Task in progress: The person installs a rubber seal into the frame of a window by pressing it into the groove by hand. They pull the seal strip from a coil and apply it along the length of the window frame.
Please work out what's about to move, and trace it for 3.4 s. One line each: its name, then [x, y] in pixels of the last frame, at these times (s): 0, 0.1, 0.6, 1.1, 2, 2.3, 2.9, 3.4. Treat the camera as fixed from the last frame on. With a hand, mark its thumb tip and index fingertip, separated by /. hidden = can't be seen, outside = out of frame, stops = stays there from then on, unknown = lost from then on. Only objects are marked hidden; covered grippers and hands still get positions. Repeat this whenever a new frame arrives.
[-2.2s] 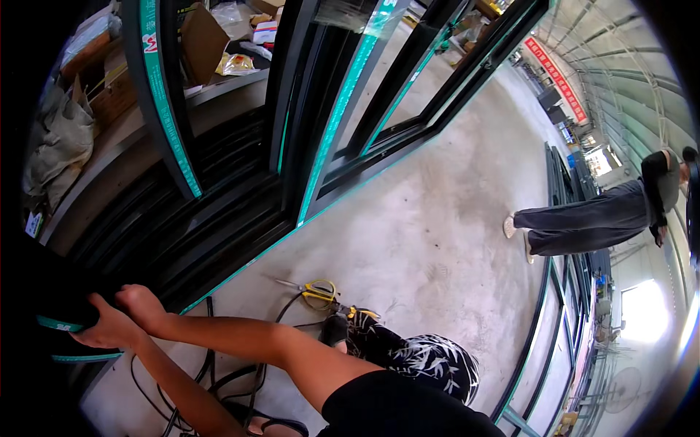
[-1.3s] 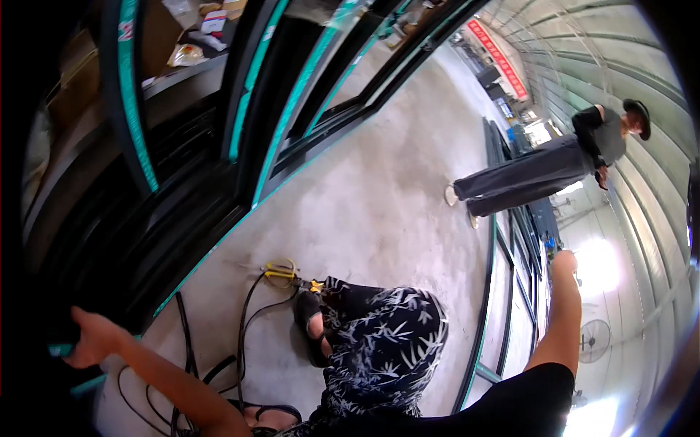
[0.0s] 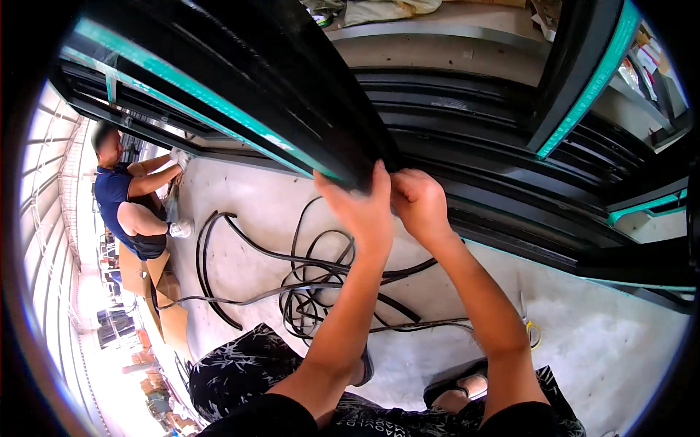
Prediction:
left hand: [379, 163]/[323, 157] [375, 164]/[316, 160] [360, 161]/[305, 155] [354, 155]/[299, 156] [358, 179]/[329, 166] [349, 164]/[321, 157] [354, 170]/[326, 165] [363, 179]/[324, 168]
right hand: [389, 190]/[389, 189] [390, 188]/[390, 186] [384, 189]/[390, 189] [380, 188]/[388, 187] [380, 174]/[377, 164] [379, 169]/[375, 164] [379, 181]/[377, 163] [386, 187]/[388, 182]

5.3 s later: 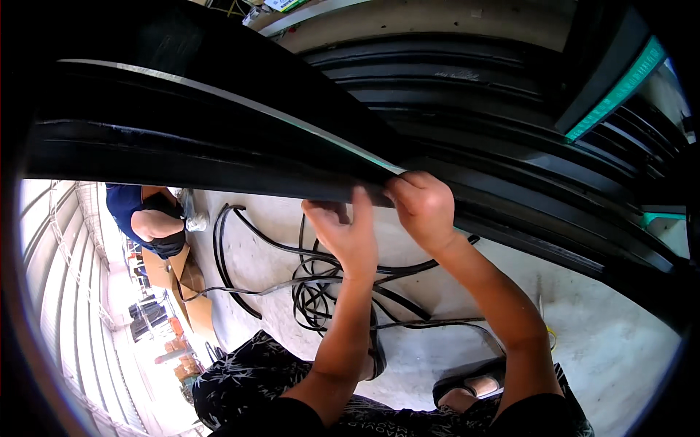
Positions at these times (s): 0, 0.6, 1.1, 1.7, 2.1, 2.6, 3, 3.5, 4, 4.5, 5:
left hand: [357, 189]/[322, 181] [369, 178]/[317, 174] [378, 179]/[327, 176] [392, 183]/[352, 179] [394, 185]/[356, 183] [360, 192]/[329, 179] [330, 173]/[283, 165] [340, 156]/[279, 156] [346, 158]/[277, 162] [322, 143]/[242, 158] [369, 157]/[298, 161]
right hand: [392, 191]/[392, 190] [388, 196]/[386, 185] [395, 198]/[395, 188] [431, 184]/[429, 175] [432, 194]/[429, 185] [360, 183]/[355, 169] [350, 176]/[339, 162] [405, 158]/[399, 146] [411, 162]/[403, 148] [412, 196]/[404, 185] [437, 201]/[432, 190]

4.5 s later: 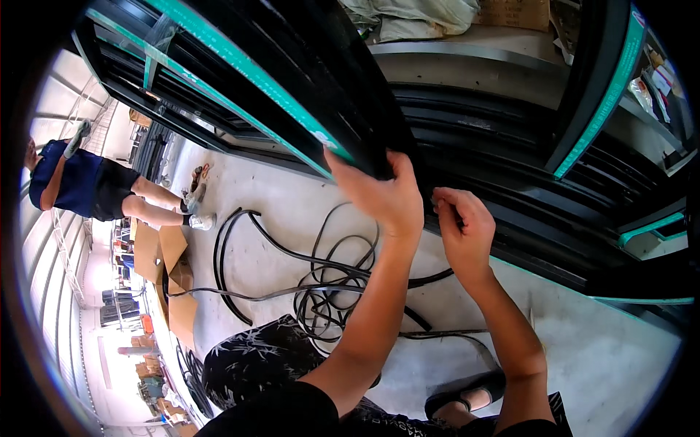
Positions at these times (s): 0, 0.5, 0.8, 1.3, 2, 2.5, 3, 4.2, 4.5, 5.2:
black rubber seal strip: [345, 268] [345, 268] [345, 268] [359, 268] [439, 323] [475, 374] [526, 374] [612, 423] [631, 391] [606, 403]
left hand: [387, 153]/[325, 148] [409, 175]/[354, 167] [425, 198]/[370, 187] [455, 275]/[456, 264] [548, 335]/[542, 326] [566, 337]/[560, 334] [622, 319]/[619, 312] unknown
right hand: [444, 203]/[440, 193] [459, 212]/[457, 203] [500, 299]/[496, 297] [510, 365]/[511, 361] [518, 335]/[524, 321] [525, 342]/[515, 352] [563, 319]/[557, 326] [636, 346]/[635, 330] [603, 358]/[607, 351] unknown

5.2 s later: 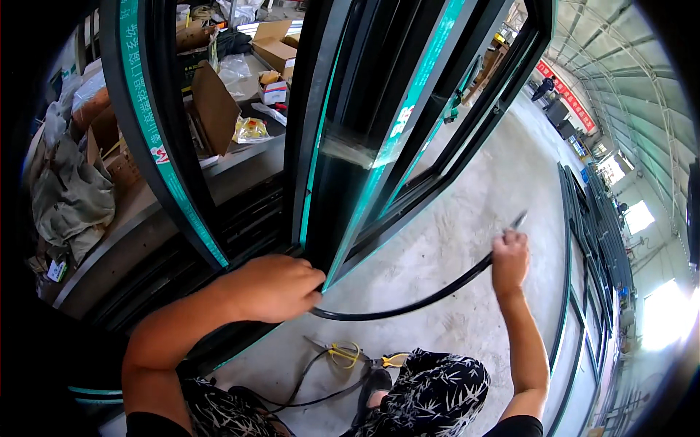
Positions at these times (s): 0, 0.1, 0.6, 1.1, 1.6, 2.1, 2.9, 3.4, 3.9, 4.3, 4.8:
black rubber seal strip: [377, 316] [367, 325] [342, 322] [336, 345] [339, 353] [319, 365] [457, 240] [356, 280] [354, 276] [336, 302] [321, 310]
left hand: [323, 291]/[309, 282] [349, 292]/[343, 267] [369, 233]/[359, 240] [344, 209]/[358, 258] [352, 199]/[358, 245] [358, 184]/[354, 226] [361, 327]/[358, 320] [334, 276]/[331, 271] [357, 287]/[345, 267] [311, 207]/[314, 218] [309, 198]/[314, 220]
right hand: [497, 248]/[498, 242] [460, 253]/[458, 242] [361, 323]/[346, 310] [328, 313]/[311, 317] [327, 302]/[313, 310] [313, 279]/[300, 288] [553, 199]/[542, 195] [421, 222]/[415, 216] [350, 269]/[347, 278] [323, 285]/[325, 294] [306, 300]/[303, 310]

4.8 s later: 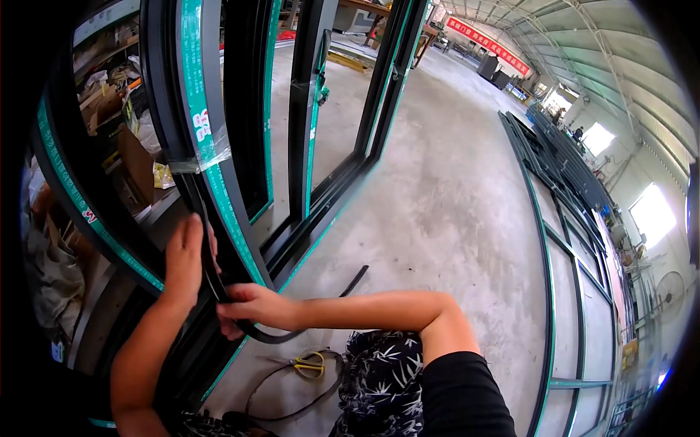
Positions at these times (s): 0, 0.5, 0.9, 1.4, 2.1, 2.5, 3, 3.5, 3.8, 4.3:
black rubber seal strip: [235, 311] [225, 286] [194, 253] [174, 216] [99, 112] [122, 102] [140, 102] [148, 112] [148, 97] outside
left hand: [193, 215]/[207, 233] [180, 155]/[176, 152] [174, 116]/[162, 108] [159, 103]/[143, 83] outside unknown
right hand: [219, 305]/[223, 315] [211, 231]/[209, 240] [198, 213]/[196, 223] [197, 211]/[196, 220] [206, 113]/[215, 89] [163, 59]/[186, 37] [185, 26]/[196, 40] [186, 28]/[199, 33] [189, 45]/[198, 33] outside

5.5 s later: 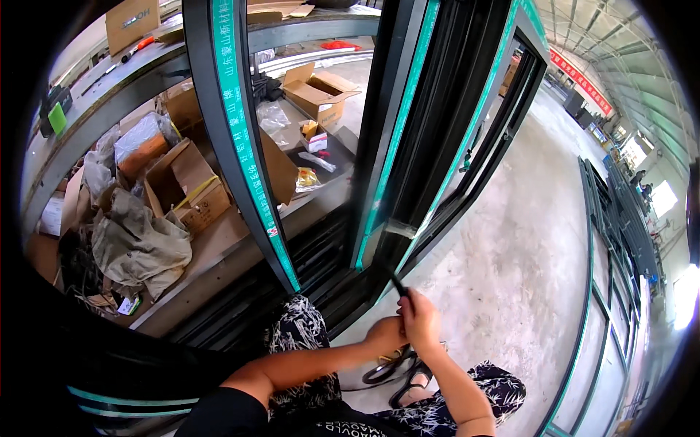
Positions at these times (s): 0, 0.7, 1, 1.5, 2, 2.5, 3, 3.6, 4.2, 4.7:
black rubber seal strip: [402, 352] [380, 294] [384, 280] [426, 259] [412, 216] [421, 214] [424, 204] [437, 200] [441, 196] [443, 197]
left hand: [417, 336]/[404, 333] [394, 204]/[400, 189] [403, 210]/[407, 196] [430, 134]/[432, 112] [459, 105]/[447, 55] [462, 101]/[475, 55] [456, 102]/[468, 54] [462, 103]/[469, 65] [460, 101]/[466, 71] [463, 102]/[470, 75]
right hand: [402, 299]/[403, 292] [393, 238]/[383, 239] [392, 239]/[382, 238] [413, 208]/[441, 180] [440, 145]/[445, 149] [440, 146]/[448, 157] [498, 68]/[517, 64] [477, 50]/[506, 47] [472, 48]/[507, 46] [478, 61]/[507, 49]

